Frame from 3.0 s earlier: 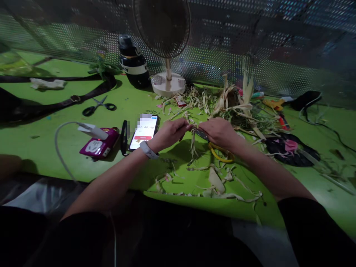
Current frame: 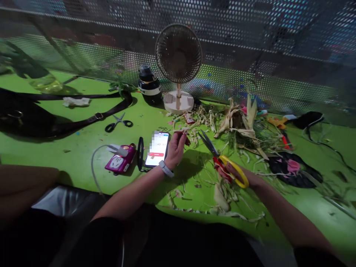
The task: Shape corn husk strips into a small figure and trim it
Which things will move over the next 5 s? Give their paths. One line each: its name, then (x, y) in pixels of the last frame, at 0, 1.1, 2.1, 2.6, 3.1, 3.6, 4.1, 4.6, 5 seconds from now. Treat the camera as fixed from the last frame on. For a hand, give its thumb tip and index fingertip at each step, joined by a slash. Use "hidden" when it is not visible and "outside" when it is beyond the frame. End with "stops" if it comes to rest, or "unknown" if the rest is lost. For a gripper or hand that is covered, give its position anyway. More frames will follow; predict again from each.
scissors with red and yellow handles: (220, 159) (216, 159) (218, 165) (216, 164) (216, 164) (215, 165) (215, 164) (216, 160) (216, 157)
small knotted corn husk figure: (186, 133) (193, 140) (188, 143) (192, 145) (192, 144) (193, 144) (193, 144) (191, 143) (195, 141)
left hand: (186, 135)/(186, 137) (196, 144)/(196, 145) (187, 139)/(183, 153) (196, 144)/(188, 154) (196, 143)/(188, 154) (195, 144)/(189, 155) (195, 144)/(189, 154) (192, 141)/(187, 152) (196, 143)/(194, 142)
right hand: (225, 166)/(216, 169) (219, 161)/(209, 166) (231, 172)/(212, 177) (225, 174)/(211, 174) (223, 172)/(211, 173) stops

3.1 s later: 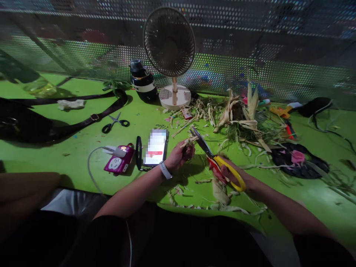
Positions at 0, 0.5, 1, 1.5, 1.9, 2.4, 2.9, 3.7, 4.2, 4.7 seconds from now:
scissors with red and yellow handles: (215, 160) (214, 162) (214, 161) (215, 155) (215, 152) stops
small knotted corn husk figure: (190, 141) (190, 141) (190, 141) (188, 140) (192, 137) (200, 141) (196, 141) (199, 141) (199, 139) (200, 141)
left hand: (193, 140)/(186, 151) (192, 140)/(187, 152) (192, 140)/(187, 151) (190, 137)/(185, 149) (193, 139)/(191, 138) (199, 147)/(198, 143) (200, 146)/(195, 145) (195, 149)/(196, 144) (196, 143)/(195, 141) (203, 149)/(201, 150)

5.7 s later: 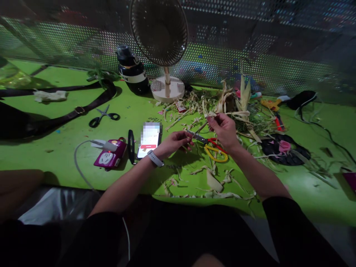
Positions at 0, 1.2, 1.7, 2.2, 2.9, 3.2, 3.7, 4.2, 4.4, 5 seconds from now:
small knotted corn husk figure: (209, 118) (211, 118) (190, 146) (188, 156) (199, 130) (196, 135) hidden hidden hidden hidden
left hand: (194, 140)/(193, 139) (194, 136)/(192, 137) (191, 139)/(191, 139) (194, 143)/(194, 144) (197, 145)/(196, 143) (199, 145)/(195, 150) (201, 150)/(197, 155) stops
right hand: (209, 116)/(212, 122) (208, 118)/(212, 123) (192, 150)/(190, 147) (195, 161)/(186, 160) (198, 126)/(203, 127) (193, 133)/(196, 134) (200, 113)/(196, 118) (210, 127)/(209, 125) (208, 125)/(212, 120) (214, 119)/(214, 115)

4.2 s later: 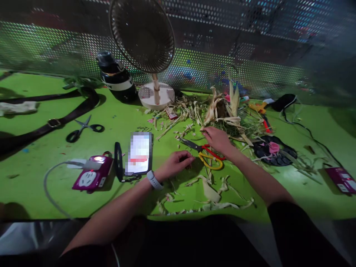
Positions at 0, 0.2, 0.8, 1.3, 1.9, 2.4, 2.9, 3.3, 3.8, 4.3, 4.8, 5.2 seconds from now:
bunch of long pale corn husks: (234, 106) (234, 106) (234, 106) (234, 106) (236, 98) (254, 85) (185, 140) (184, 143) (183, 146) (188, 140) (191, 142) (198, 135)
left hand: (196, 159)/(192, 164) (195, 159)/(193, 164) (196, 159)/(192, 165) (196, 160)/(193, 165) (197, 161)/(193, 166) (197, 162)/(194, 166) (187, 146)/(186, 139) (184, 144)/(185, 143) (187, 147)/(184, 142) (188, 146)/(186, 140) (193, 141)/(190, 141) (199, 137)/(194, 138)
right hand: (204, 133)/(202, 132) (201, 131)/(204, 126) (206, 125)/(206, 121) (219, 113)/(218, 113) (223, 104)/(224, 97) (251, 92)/(253, 93) (196, 138)/(197, 140) (195, 138)/(195, 136) (192, 148)/(191, 141) (197, 142)/(196, 139) (196, 147)/(195, 144) (203, 142)/(203, 140)

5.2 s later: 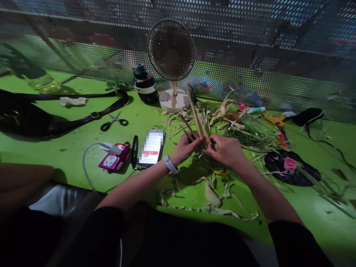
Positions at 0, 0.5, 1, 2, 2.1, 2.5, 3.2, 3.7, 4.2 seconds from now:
bunch of long pale corn husks: (202, 132) (218, 123) (222, 122) (215, 130) (215, 130) (215, 131) (213, 135) (221, 137) (227, 140)
left hand: (206, 138)/(202, 139) (221, 131)/(216, 130) (217, 123)/(209, 108) (216, 128)/(212, 126) (215, 127)/(211, 125) (211, 123)/(209, 125) (209, 131)/(215, 127) (217, 137)/(220, 138) (224, 142)/(223, 136)
right hand: (210, 144)/(210, 143) (224, 137)/(223, 130) (224, 131)/(224, 120) (218, 137)/(215, 129) (218, 138)/(214, 129) (218, 138)/(214, 129) (217, 136)/(217, 139) (230, 117)/(230, 127) (247, 110)/(239, 121)

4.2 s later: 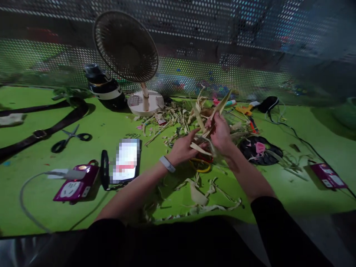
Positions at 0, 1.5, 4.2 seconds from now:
bunch of long pale corn husks: (204, 139) (198, 138) (211, 119)
broad pale corn husk leaf: (214, 115) (190, 120) (225, 106)
left hand: (202, 141)/(200, 135) (191, 125)/(185, 130) (216, 99)/(210, 97)
right hand: (217, 107)/(212, 118) (194, 132)/(196, 136) (226, 101)/(229, 105)

